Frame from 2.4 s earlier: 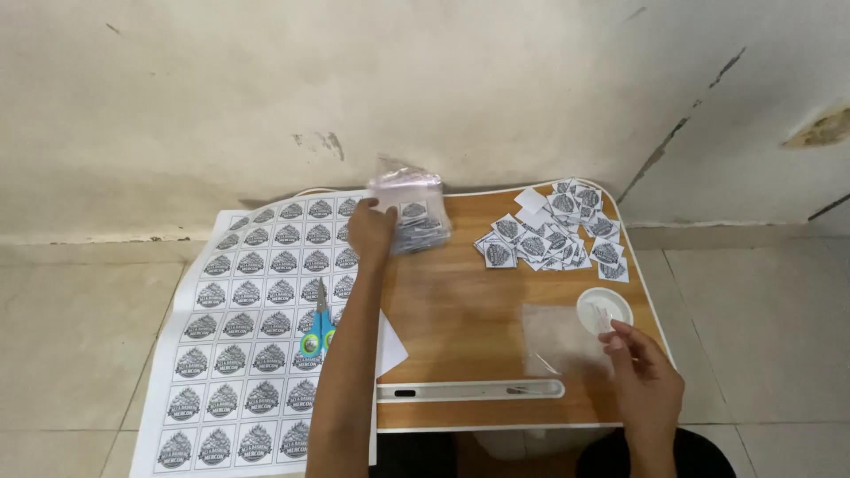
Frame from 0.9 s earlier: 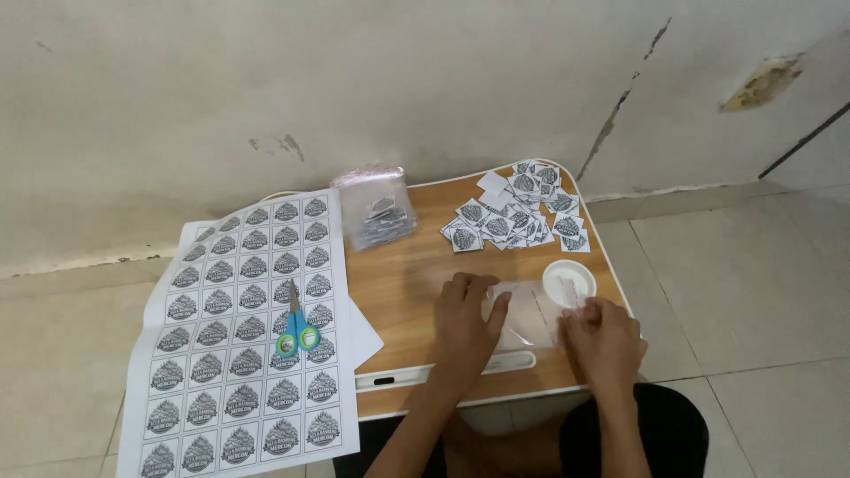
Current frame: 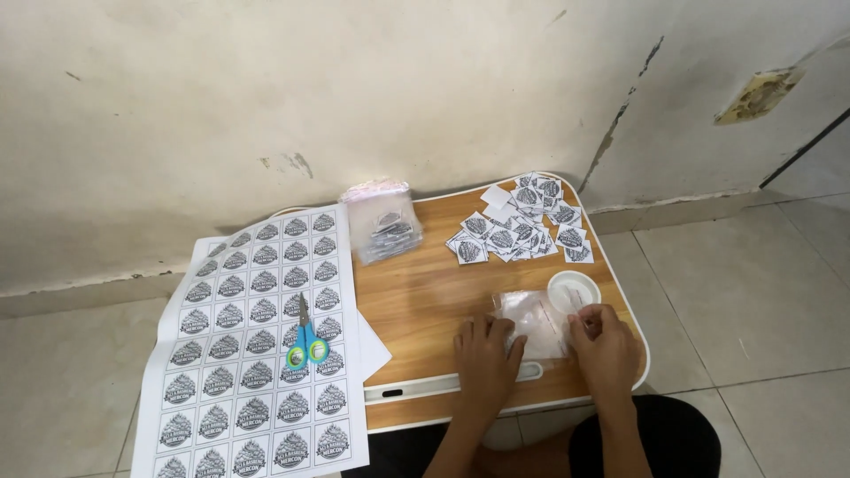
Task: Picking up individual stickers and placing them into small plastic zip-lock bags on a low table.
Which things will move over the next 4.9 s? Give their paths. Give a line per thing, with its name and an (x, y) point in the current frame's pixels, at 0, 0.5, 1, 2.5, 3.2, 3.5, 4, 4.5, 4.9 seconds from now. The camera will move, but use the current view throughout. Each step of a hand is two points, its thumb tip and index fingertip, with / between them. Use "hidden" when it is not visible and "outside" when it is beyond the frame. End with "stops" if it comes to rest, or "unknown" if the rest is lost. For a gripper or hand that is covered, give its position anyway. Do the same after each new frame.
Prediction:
clear plastic bag: (534, 323) (519, 320) (519, 314) (511, 307) (506, 303) (507, 302) (516, 314) (518, 306) (511, 301)
clear plastic bag: (530, 325) (474, 344) (435, 362) stops
left hand: (523, 338)/(511, 327) (531, 331)/(527, 314) (509, 320)/(508, 305) (537, 349)/(524, 312) (528, 337)/(521, 321) (523, 326)/(518, 323) (532, 343)/(524, 331) (531, 338)/(528, 326) (527, 335)/(523, 334)
right hand: (574, 322)/(583, 323) (542, 329)/(543, 312) (544, 324)/(539, 308) (531, 323)/(530, 320) (527, 322)/(529, 317) (532, 322)/(535, 316) (529, 327)/(530, 319) stops

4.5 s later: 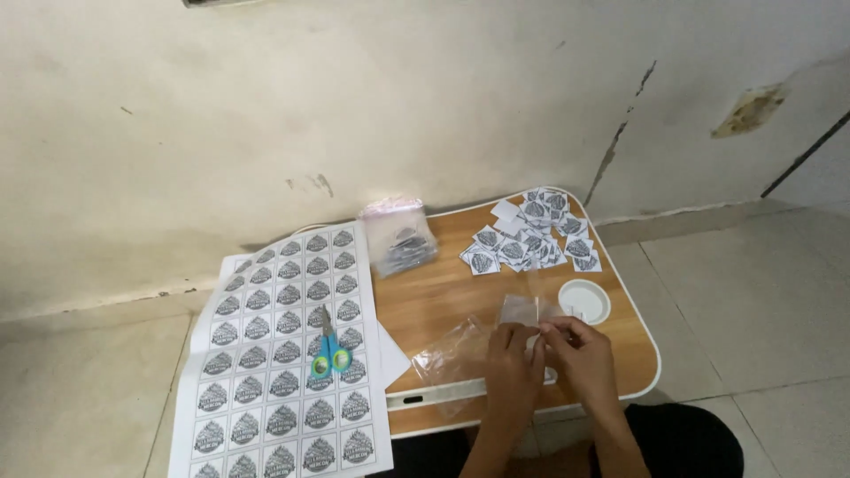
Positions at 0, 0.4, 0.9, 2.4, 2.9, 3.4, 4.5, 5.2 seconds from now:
clear plastic bag: (527, 313) (521, 309) (528, 307) (532, 306) (527, 309) (530, 321) (538, 308) (545, 289)
left hand: (541, 344)/(537, 332) (537, 342)/(533, 341) (543, 342)/(539, 335) (531, 329)/(528, 325) (542, 337)/(541, 329) (526, 326)/(523, 331) (553, 324)/(553, 306) (567, 329)/(565, 314)
right hand: (546, 334)/(542, 328) (543, 335)/(537, 333) (547, 335)/(541, 329) (560, 327)/(557, 325) (554, 329)/(546, 329) (558, 335)/(554, 328) (586, 323)/(555, 308) (596, 283)/(553, 261)

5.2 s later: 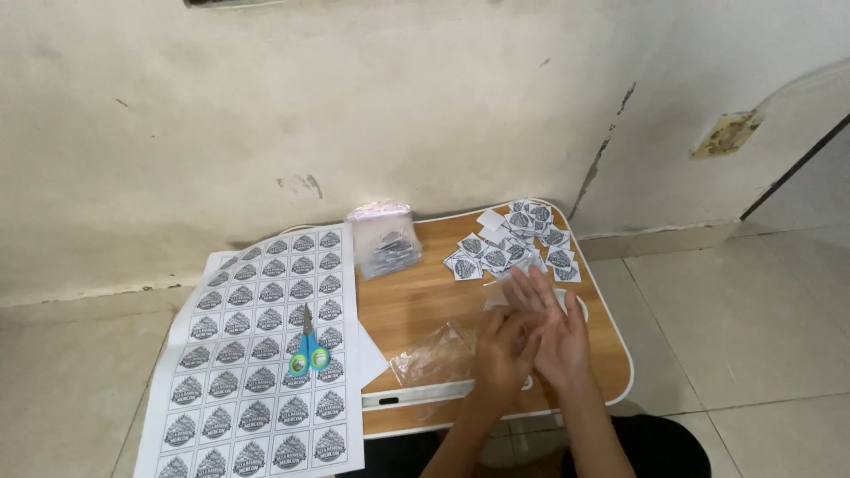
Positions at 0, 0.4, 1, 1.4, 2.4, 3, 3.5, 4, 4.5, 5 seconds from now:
clear plastic bag: (521, 295) (502, 296) (480, 306) (481, 307) (478, 307) stops
square logo sticker: (559, 259) (559, 259) (559, 259) (552, 263) (540, 269) (540, 267) (517, 311) (479, 305) (470, 311) (466, 310)
left hand: (540, 335)/(539, 319) (497, 287)/(489, 264) (451, 277)/(441, 259) (442, 281)/(441, 262) (441, 283)/(442, 263) stops
right hand: (570, 290)/(530, 268) (561, 274)/(512, 263) (534, 293)/(506, 292) (537, 262)/(547, 240) (552, 266)/(558, 260) (535, 266)/(542, 263) (534, 321)/(526, 312) (499, 314)/(491, 309) (515, 310)/(497, 308) (534, 314)/(497, 310)

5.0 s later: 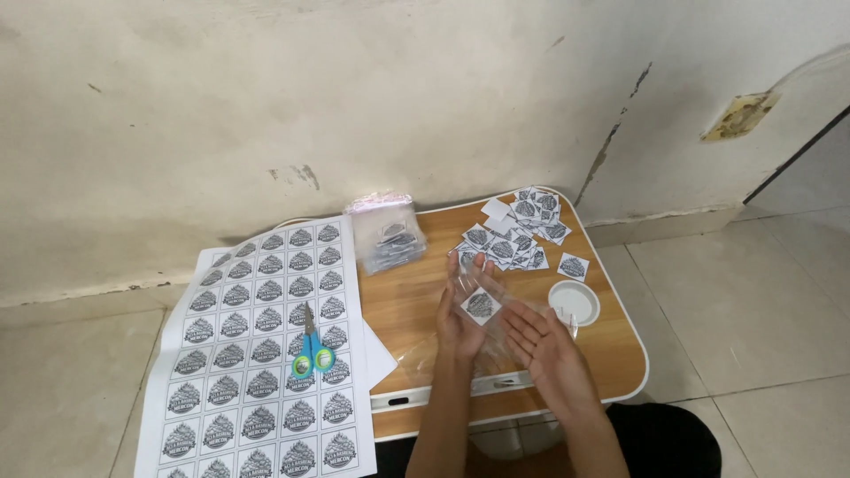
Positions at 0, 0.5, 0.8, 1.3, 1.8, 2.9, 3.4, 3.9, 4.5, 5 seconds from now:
clear plastic bag: (486, 304) (486, 304) (493, 304) (494, 300) (517, 291) (536, 248) (526, 234) (542, 246) (518, 267) (403, 201)
square logo sticker: (481, 307) (479, 304) (475, 293) (473, 287) (498, 279) (506, 257) (494, 249) (520, 264) (507, 286) (406, 221)
left hand: (452, 283)/(454, 253) (458, 287)/(463, 250) (460, 287)/(468, 250) (468, 287)/(471, 253) (484, 283)/(495, 259) (501, 267)/(504, 265) (493, 265)/(495, 262) (514, 277)/(513, 288) (497, 278)/(491, 272) (386, 225)/(388, 226)
right hand: (552, 311)/(512, 305) (549, 314)/(506, 309) (542, 307)/(505, 297) (544, 299)/(498, 295) (563, 289)/(520, 276) (622, 318)/(603, 308) (530, 354)/(527, 326) (559, 285)/(556, 277) (541, 286)/(537, 278) (598, 315)/(609, 293)

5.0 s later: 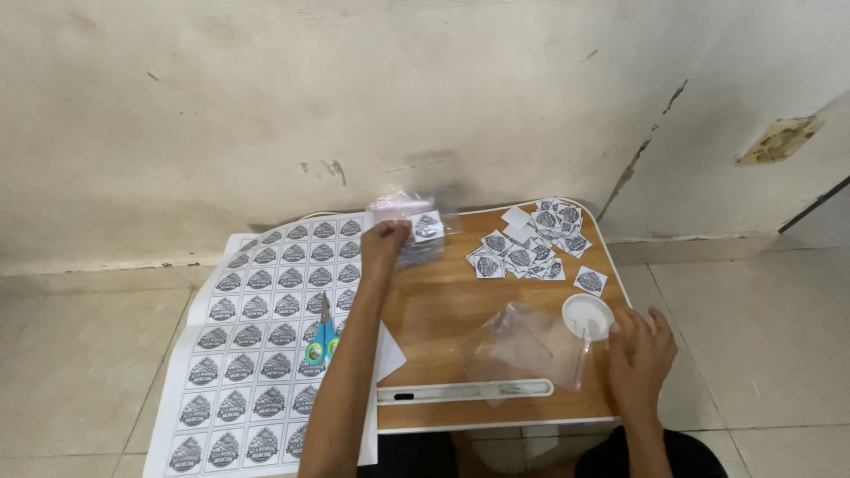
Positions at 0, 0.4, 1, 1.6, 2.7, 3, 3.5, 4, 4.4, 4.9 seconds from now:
clear plastic bag: (425, 206) (398, 218) (412, 227) (408, 234) stops
clear plastic bag: (542, 348) (542, 348) (542, 348) (544, 335) (519, 300) (521, 303) (541, 274) (531, 304) (524, 310) (520, 313)
square logo sticker: (426, 226) (400, 229) (402, 233) stops
left hand: (407, 228)/(409, 229) (382, 226)/(381, 235) (432, 231)/(426, 205) (496, 316)/(491, 311) (512, 296)/(497, 298) (514, 298)/(499, 301) (509, 288)/(511, 275) (512, 280)/(517, 272) (515, 288)/(522, 282) (525, 287)/(538, 270)
right hand: (615, 332)/(627, 311) (607, 335)/(616, 316) (617, 333)/(621, 318) (620, 335)/(625, 321) (529, 311)/(526, 304) (544, 306)/(534, 296) (561, 280)/(565, 281) (549, 320)/(546, 311) (564, 309)/(543, 298) (564, 309)/(536, 293)

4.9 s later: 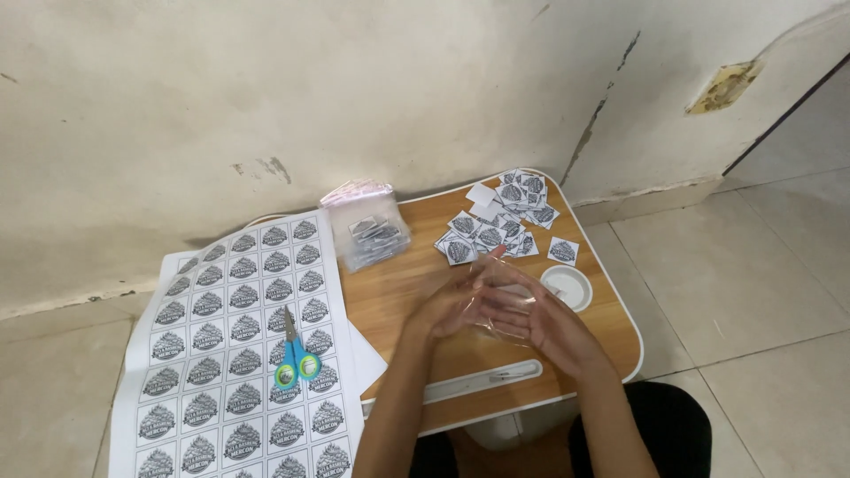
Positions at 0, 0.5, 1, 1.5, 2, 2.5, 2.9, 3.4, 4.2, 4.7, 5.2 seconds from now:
clear plastic bag: (498, 299) (500, 285) (483, 271) (482, 270) (487, 264) (486, 264) (484, 264) (473, 261) stops
square logo sticker: (563, 250) (563, 250) (563, 249) (564, 256) (519, 262) (506, 261) (495, 266) (484, 264) (469, 280) (468, 285) (461, 279)
left hand: (499, 270)/(510, 249) (469, 270)/(480, 244) (448, 258)/(457, 239) (445, 256)/(456, 238) (442, 253)/(453, 236) (449, 253)/(463, 234) (445, 255)/(459, 233) (440, 252)/(457, 228) (440, 247)/(464, 227) (434, 242)/(469, 228) (435, 241)/(471, 226)
right hand: (541, 286)/(510, 272) (540, 277)/(521, 277) (560, 250)/(577, 239) (558, 251)/(572, 243) (536, 261)/(531, 256) (517, 267)/(525, 240) (517, 264)/(518, 246) (531, 261)/(516, 264) (529, 252)/(513, 262) (511, 254)/(494, 279) (501, 266)/(485, 281)

